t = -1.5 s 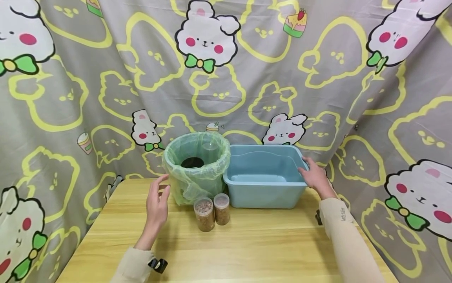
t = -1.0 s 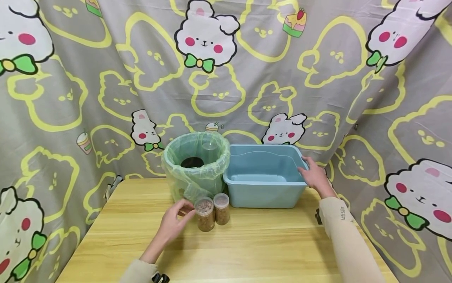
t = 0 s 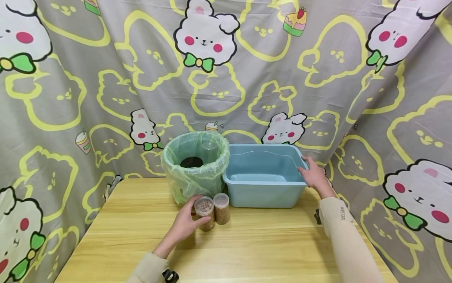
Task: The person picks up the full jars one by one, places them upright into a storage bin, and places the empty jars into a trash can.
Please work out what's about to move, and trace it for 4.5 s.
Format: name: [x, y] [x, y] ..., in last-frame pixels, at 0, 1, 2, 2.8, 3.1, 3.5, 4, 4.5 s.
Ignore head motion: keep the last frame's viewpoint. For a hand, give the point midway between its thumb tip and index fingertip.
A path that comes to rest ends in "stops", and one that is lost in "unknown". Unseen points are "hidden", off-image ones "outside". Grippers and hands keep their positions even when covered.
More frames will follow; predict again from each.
wide clear jar with brown contents: [205, 213] [205, 214] [205, 201] [215, 188] [224, 182] [234, 171] [245, 164] [252, 162]
left hand: [206, 208] [206, 208] [205, 197] [210, 182] [220, 176] [231, 165] [243, 158] [252, 157]

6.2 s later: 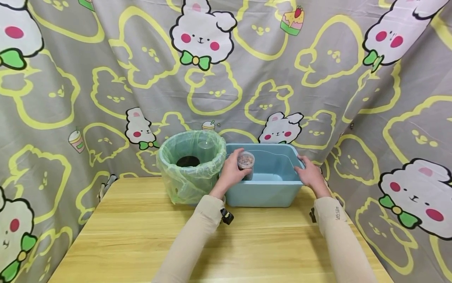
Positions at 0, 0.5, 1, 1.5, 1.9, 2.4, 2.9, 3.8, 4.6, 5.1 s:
wide clear jar with brown contents: [246, 165] [247, 166] [246, 168] [246, 170] [246, 173] [245, 174] [245, 175] hidden hidden [242, 175]
left hand: [248, 159] [250, 162] [248, 165] [247, 169] [245, 171] [246, 172] [246, 170] [249, 166] [254, 172] [231, 184]

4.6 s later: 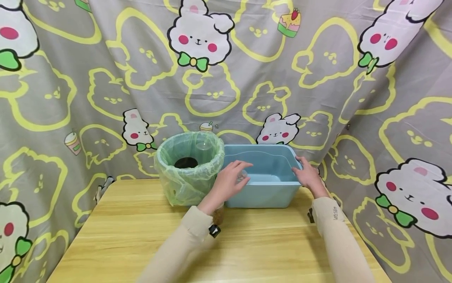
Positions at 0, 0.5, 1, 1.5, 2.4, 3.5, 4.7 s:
narrow clear jar with brown contents: [218, 216] [218, 216] [218, 216] [217, 209] [218, 209] [217, 206] [222, 201]
left hand: [252, 173] [229, 186] [219, 198] [218, 202] [220, 206] [220, 204] [224, 201]

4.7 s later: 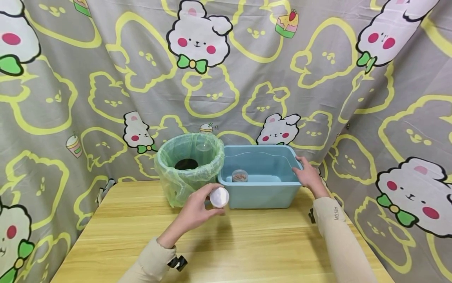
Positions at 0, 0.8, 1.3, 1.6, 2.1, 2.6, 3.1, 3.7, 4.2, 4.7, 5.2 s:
narrow clear jar with brown contents: [221, 201] [228, 196] [234, 190] [238, 181] [241, 171] [241, 163] [245, 163] [250, 168] [250, 169] [252, 170] [253, 172]
left hand: [224, 202] [231, 197] [239, 190] [242, 180] [244, 169] [243, 158] [248, 159] [253, 164] [254, 166] [256, 168] [257, 172]

